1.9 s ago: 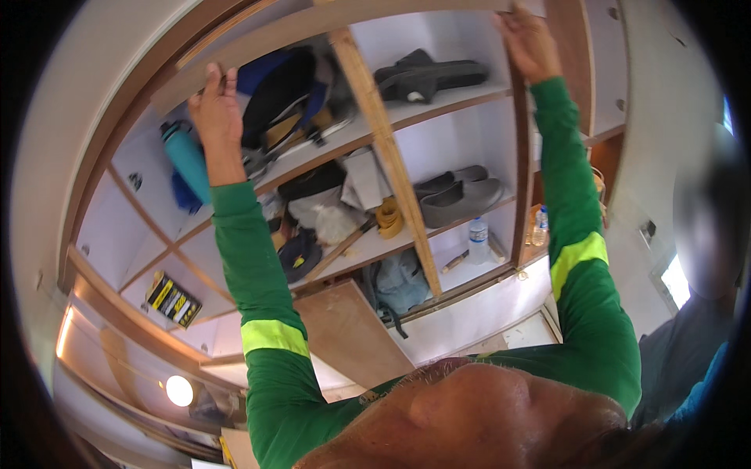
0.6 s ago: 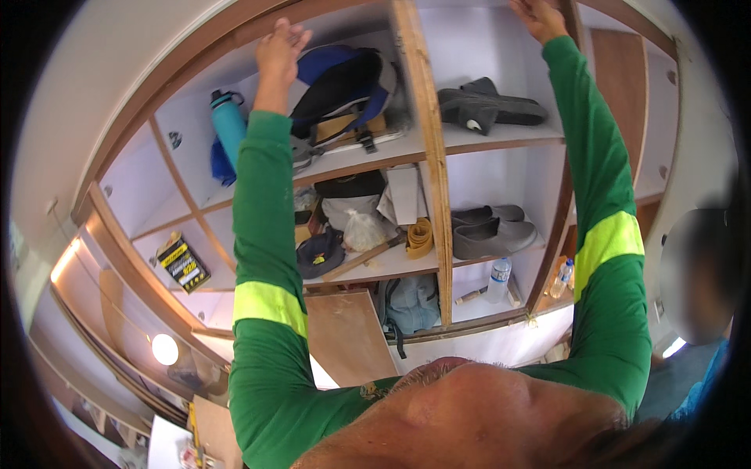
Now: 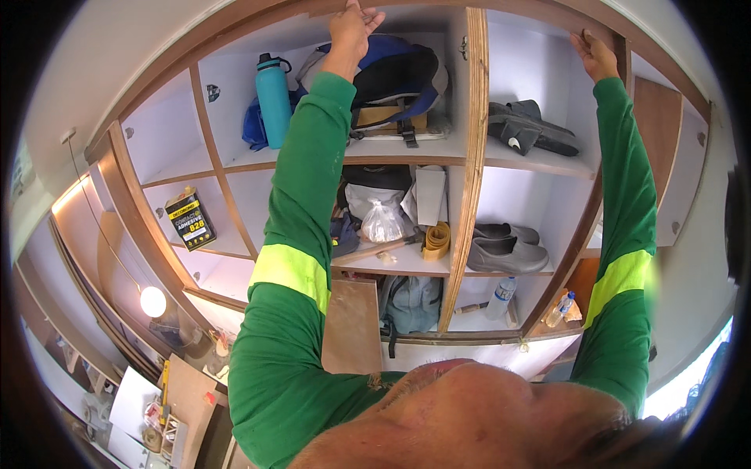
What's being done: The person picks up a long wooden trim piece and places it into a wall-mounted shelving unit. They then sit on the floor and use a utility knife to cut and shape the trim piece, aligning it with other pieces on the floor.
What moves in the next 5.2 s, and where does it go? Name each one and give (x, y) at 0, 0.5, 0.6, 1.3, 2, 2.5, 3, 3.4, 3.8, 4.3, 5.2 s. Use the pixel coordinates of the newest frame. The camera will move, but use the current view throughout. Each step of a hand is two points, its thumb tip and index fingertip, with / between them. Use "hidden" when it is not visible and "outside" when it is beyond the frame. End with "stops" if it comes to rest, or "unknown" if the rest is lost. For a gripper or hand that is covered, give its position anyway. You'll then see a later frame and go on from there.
long brown wood-grain trim strip: (499, 5) (501, 12) (537, 22) (522, 9) (538, 15) (522, 10) (533, 12) (526, 11) (529, 13) (536, 17) (377, 12)
left hand: (352, 4)/(355, 4) (344, 1)/(351, 2) (342, 1)/(349, 2) outside/(358, 2) (349, 1)/(356, 3) outside/(356, 0) outside outside/(355, 0) outside outside outside

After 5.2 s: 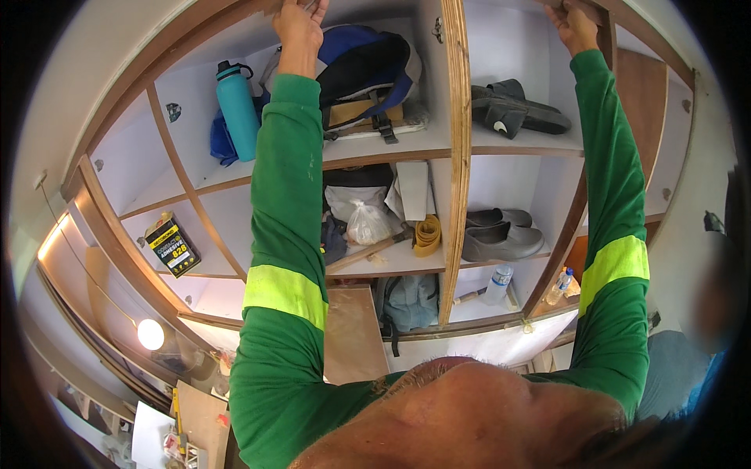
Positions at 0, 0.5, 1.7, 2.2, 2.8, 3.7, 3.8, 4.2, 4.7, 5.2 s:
long brown wood-grain trim strip: (340, 2) outside outside outside outside outside outside (433, 170) (399, 377) outside
left hand: outside outside outside outside outside outside outside (309, 223)/(324, 220) (349, 420)/(377, 398) outside
right hand: (567, 1)/(562, 0) outside outside outside outside outside outside (586, 133)/(579, 120) (396, 383)/(385, 383) (387, 396)/(390, 393)

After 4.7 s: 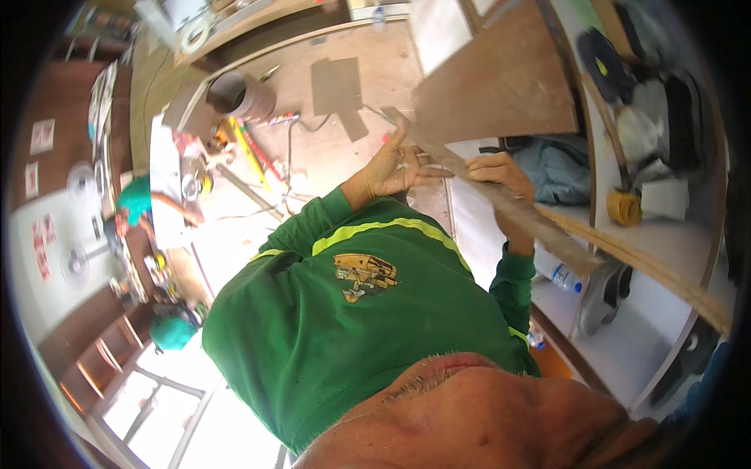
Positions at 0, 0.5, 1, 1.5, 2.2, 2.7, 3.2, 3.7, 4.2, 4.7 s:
long brown wood-grain trim strip: (481, 182) (328, 139) (282, 196) (287, 198) (289, 211) (320, 164) (309, 118) (290, 152) (251, 157) (242, 165)
left hand: (404, 124)/(440, 150) (293, 154)/(300, 150) (263, 231)/(265, 224) (282, 208)/(284, 204) (287, 218)/(289, 213) (318, 167)/(323, 165) (354, 168)/(358, 165) (350, 204)/(353, 211) (309, 222)/(306, 235) (302, 223)/(284, 233)
right hand: (482, 187)/(479, 173) (439, 155)/(442, 157) (374, 102)/(368, 102) (380, 86)/(372, 85) (328, 91)/(320, 87) (321, 99)/(319, 101) (312, 85)/(309, 84) (292, 113)/(293, 108) (255, 148)/(257, 143) (239, 164)/(240, 169)

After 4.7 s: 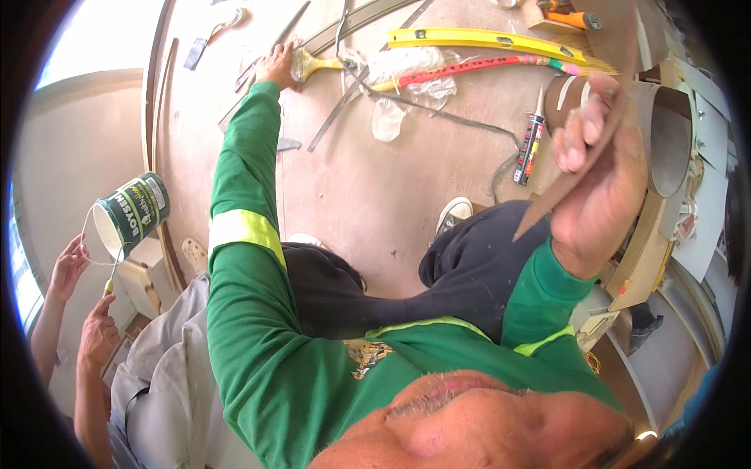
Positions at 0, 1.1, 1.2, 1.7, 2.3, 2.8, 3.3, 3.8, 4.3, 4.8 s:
long brown wood-grain trim strip: (613, 111) (509, 51) (516, 60) (451, 26) (512, 62) (480, 66) (538, 79) (543, 82) (533, 86) (542, 105)
yellow-handled paintbrush: (309, 64) (437, 119) stops
metal file with wooden handle: (285, 30) (272, 39) (294, 35) (426, 136) (494, 141) stops
small dark rectangular block: (246, 77) (246, 77) (246, 77) (246, 77) (271, 59) hidden hidden hidden hidden hidden
crumpled clear plastic wrap: (358, 73) (358, 73) (358, 73) (358, 73) (358, 73) (358, 73) (358, 73) (303, 29) (296, 52) hidden
left hand: (300, 86)/(293, 42) (267, 68)/(260, 60) (280, 66)/(275, 58) (429, 150)/(421, 137) (278, 69)/(277, 49) (353, 50)/(346, 44) (427, 82)/(418, 78) (312, 58)/(294, 41) (305, 76)/(281, 66) (275, 69)/(270, 57)
right hand: (634, 116)/(592, 75) (542, 53)/(500, 37) (543, 56)/(504, 41) (465, 27)/(423, 20) (531, 67)/(491, 55) (512, 56)/(460, 36) (573, 82)/(520, 47) (577, 86)/(530, 61) (579, 103)/(530, 79) (608, 130)/(559, 101)

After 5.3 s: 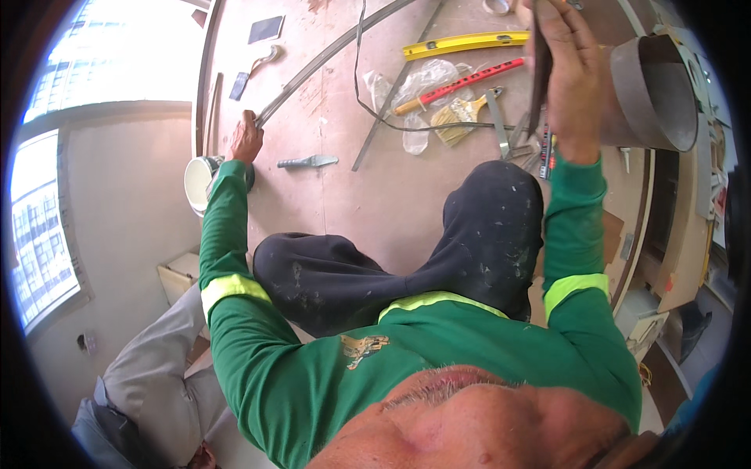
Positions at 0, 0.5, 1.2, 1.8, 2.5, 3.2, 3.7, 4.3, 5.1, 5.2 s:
long brown wood-grain trim strip: (541, 53) (444, 122) (458, 182) (425, 153) (376, 156) stops
long olive metal straightedge: (315, 64) (289, 75) (335, 88) (332, 99) (304, 112) (475, 106) (450, 107) (407, 101) (456, 166) (460, 171)
grey utility knife: (307, 162) (307, 162) (307, 162) (307, 162) (307, 162) (307, 162) (307, 162) (294, 173) (290, 199) (290, 199)
left hand: (258, 127)/(253, 117) (297, 91)/(271, 84) (369, 153)/(359, 129) (347, 118)/(317, 103) (297, 110)/(304, 113) (369, 134)/(367, 126) (280, 174)/(271, 170) (310, 158)/(310, 141) (353, 92)/(371, 99) (368, 67)/(381, 73)
right hand: (544, 9)/(530, 4) (532, 190)/(529, 181) (547, 250)/(552, 240) (514, 224)/(517, 208) (420, 185)/(416, 171) (491, 126)/(497, 122) (487, 188)/(484, 193) (491, 160)/(489, 168) (516, 219)/(523, 214) (516, 218)/(523, 212)

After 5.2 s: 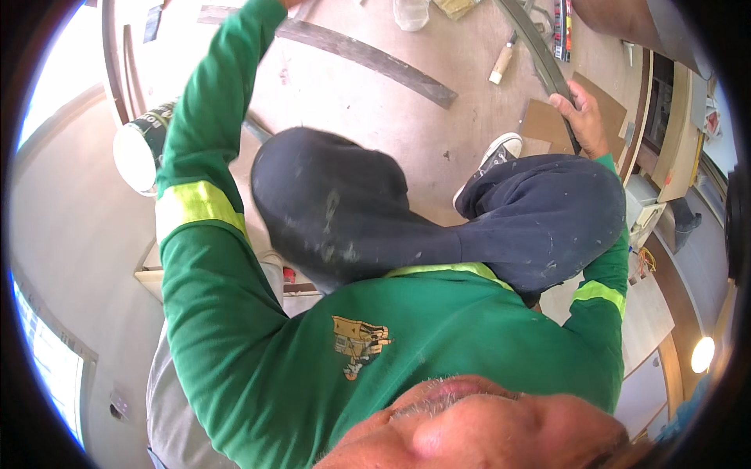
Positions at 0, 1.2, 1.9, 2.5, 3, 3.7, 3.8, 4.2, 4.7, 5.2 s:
long brown wood-grain trim strip: (340, 45) (340, 45) (326, 40) (344, 53) (354, 53) (345, 54) (349, 50) (341, 42) (380, 16) (348, 54)
long olive metal straightedge: (534, 41) (563, 87) (532, 45) stops
left hand: outside (379, 57)/(402, 24) (401, 72)/(405, 67) (375, 69)/(389, 49) (363, 71)/(374, 41) (305, 54)/(296, 52) (309, 48)/(297, 47) (307, 31)/(304, 28) outside (287, 22)/(290, 21)
right hand: (553, 95)/(553, 88) (506, 102)/(520, 94) (438, 106)/(436, 79) (458, 96)/(460, 72) (456, 104)/(458, 76) (444, 108)/(442, 83) (447, 105)/(444, 85) (452, 125)/(456, 120) (458, 143)/(459, 139) (462, 142)/(448, 140)

